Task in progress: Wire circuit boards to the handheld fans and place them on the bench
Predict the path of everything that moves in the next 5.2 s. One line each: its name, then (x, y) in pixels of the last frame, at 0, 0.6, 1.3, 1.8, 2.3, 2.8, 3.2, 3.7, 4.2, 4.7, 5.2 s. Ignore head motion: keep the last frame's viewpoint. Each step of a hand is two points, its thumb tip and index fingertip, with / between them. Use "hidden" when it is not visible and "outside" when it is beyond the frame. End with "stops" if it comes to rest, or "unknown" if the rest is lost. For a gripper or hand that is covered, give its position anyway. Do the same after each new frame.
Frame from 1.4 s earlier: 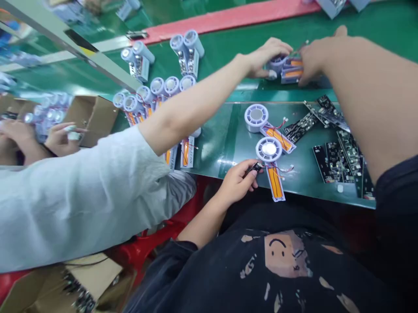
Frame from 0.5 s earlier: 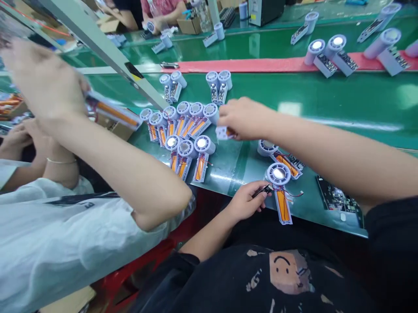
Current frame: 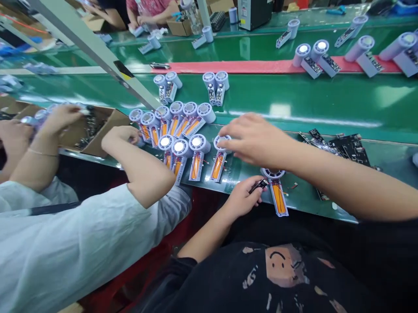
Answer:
narrow black circuit board: (258, 186) (258, 190) (264, 191) (264, 188) (268, 190) (269, 192) (268, 195) (265, 198) (272, 191) stops
left hand: (263, 190)/(267, 180) (260, 197)/(263, 187) (269, 195)/(269, 194) (268, 192)/(263, 178) (269, 189)/(267, 183) (275, 191)/(273, 193) (276, 191)/(273, 193) (276, 190)/(266, 184) (276, 190)/(271, 186) (277, 191)/(274, 188) (277, 191)/(275, 188)
right hand: (231, 150)/(220, 150) (290, 186)/(284, 186) (271, 196)/(266, 185) (276, 189)/(272, 192) (277, 189)/(275, 190) (278, 190)/(276, 193) (276, 192)/(274, 192) (278, 189)/(278, 194) (278, 187)/(277, 194) stops

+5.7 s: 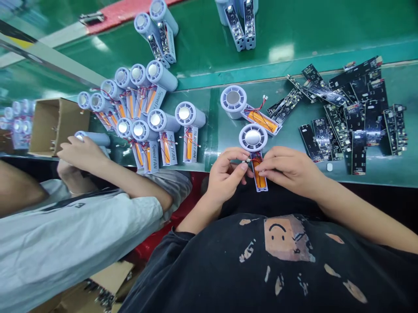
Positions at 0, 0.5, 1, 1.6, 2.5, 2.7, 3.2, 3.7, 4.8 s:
narrow black circuit board: (246, 163) (246, 161) (247, 158) (248, 160) (248, 161) (248, 161) (254, 168) (259, 175) (271, 182)
left hand: (247, 165)/(247, 161) (250, 170)/(257, 172) (249, 165)/(249, 166) (250, 168)/(249, 166) (251, 166)/(247, 160) (253, 166)/(252, 161) (254, 171)/(254, 169) (243, 212)/(261, 154) (241, 163)/(248, 160)
right hand: (260, 171)/(255, 174) (256, 170)/(250, 154) (255, 164)/(249, 166) (253, 165)/(251, 168) (257, 159)/(261, 170) (257, 160)/(261, 172) (254, 162)/(259, 163) (255, 185)/(268, 187) (267, 183)/(259, 185)

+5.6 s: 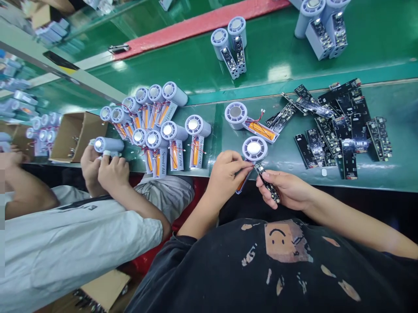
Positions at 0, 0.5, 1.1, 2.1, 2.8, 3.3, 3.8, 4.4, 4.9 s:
lavender handheld fan with orange battery: (250, 160) (250, 160) (252, 162) (255, 166) (260, 169) (260, 171) (260, 172) (260, 170) (268, 171)
narrow black circuit board: (267, 183) (265, 184) (268, 181) (266, 171) (270, 174) (270, 173) (269, 173) (270, 173) (279, 174)
left hand: (250, 166)/(252, 165) (248, 163)/(256, 136) (245, 162)/(260, 133) (250, 167)/(254, 147) (256, 171)/(255, 152) (255, 171)/(256, 152) (255, 172)/(256, 154) (257, 173)/(256, 150) (266, 174)/(272, 168)
right hand: (260, 174)/(258, 185) (255, 173)/(256, 185) (256, 171)/(257, 181) (272, 176)/(267, 165) (271, 175)/(267, 170) (269, 176)/(264, 169) (268, 174)/(264, 171) (262, 176)/(261, 151) (279, 182)/(281, 167)

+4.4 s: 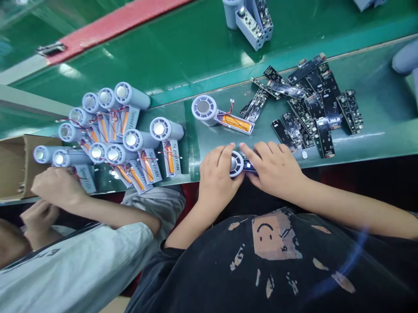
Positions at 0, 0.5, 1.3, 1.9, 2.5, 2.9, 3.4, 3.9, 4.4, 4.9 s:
lavender handheld fan with orange battery: (243, 164) (250, 164) (400, 83) (402, 77) stops
lavender handheld fan with orange battery: (220, 115) (220, 115) (220, 115) (223, 132) (230, 152) (237, 153) (236, 154) (235, 153) (236, 153) (239, 152)
narrow black circuit board: (252, 166) (262, 165) outside outside stops
left hand: (240, 168)/(234, 144) (249, 167)/(253, 161) (224, 156)/(219, 130) (223, 134)/(230, 131) (235, 162)/(238, 163) (227, 172)/(235, 170) (239, 157)/(240, 157) (239, 156)/(240, 160) (239, 160)/(242, 162) (237, 169)/(237, 166)
right hand: (246, 170)/(240, 144) (264, 173)/(264, 157) (399, 106)/(400, 113) (317, 140)/(324, 123) (240, 165)/(236, 160) (252, 143)/(243, 143) (244, 152)/(243, 148) (246, 156)/(242, 157) (245, 148)/(246, 140) (269, 143)/(267, 132)

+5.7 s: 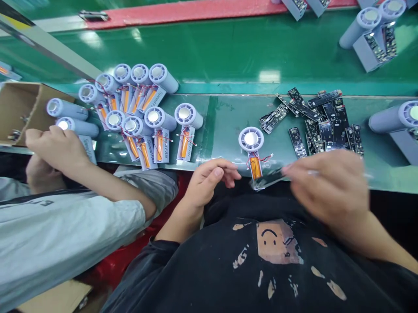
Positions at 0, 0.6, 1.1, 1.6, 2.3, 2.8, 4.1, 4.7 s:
lavender handheld fan with orange battery: (253, 154) (252, 154) (253, 154) (250, 160) stops
narrow black circuit board: (269, 179) (222, 169) (234, 165) (230, 160) (231, 164) (230, 173) (229, 170) (239, 162)
left hand: (222, 169)/(236, 168) (234, 178)/(228, 170) (243, 164)/(243, 166) (248, 159)/(238, 170) (242, 169)/(242, 158) (230, 175)/(238, 162) (229, 173)/(234, 160) (245, 169)/(250, 165)
right hand: (291, 176)/(280, 175) (251, 162)/(246, 161) (249, 159)/(250, 161) (247, 160)/(241, 162) (248, 160)/(248, 167) (245, 160)/(247, 169) (263, 159)/(257, 157) (256, 169)/(256, 166)

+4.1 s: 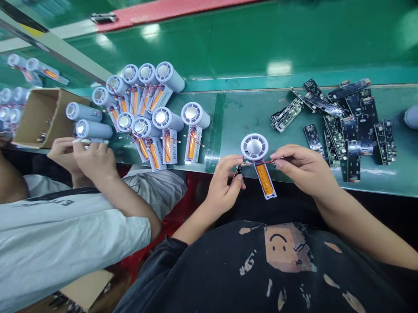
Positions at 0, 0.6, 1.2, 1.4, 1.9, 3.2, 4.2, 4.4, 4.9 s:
narrow black circuit board: (238, 172) (249, 164) (256, 163) (253, 160) (249, 160) (242, 171) (243, 176) (244, 176) (251, 171)
left hand: (238, 175)/(243, 162) (256, 172)/(261, 168) (263, 174)/(266, 170) (260, 172)/(262, 168) (255, 168)/(263, 166) (252, 168)/(254, 161) (244, 164)/(246, 161) (245, 165)/(247, 161) (251, 168)/(254, 164)
right hand: (275, 161)/(269, 159) (267, 172)/(268, 170) (266, 173)/(266, 174) (271, 168)/(267, 172) (270, 163)/(265, 163) (261, 168)/(257, 173) (257, 165)/(259, 172) (256, 163)/(259, 172) (260, 167)/(262, 178)

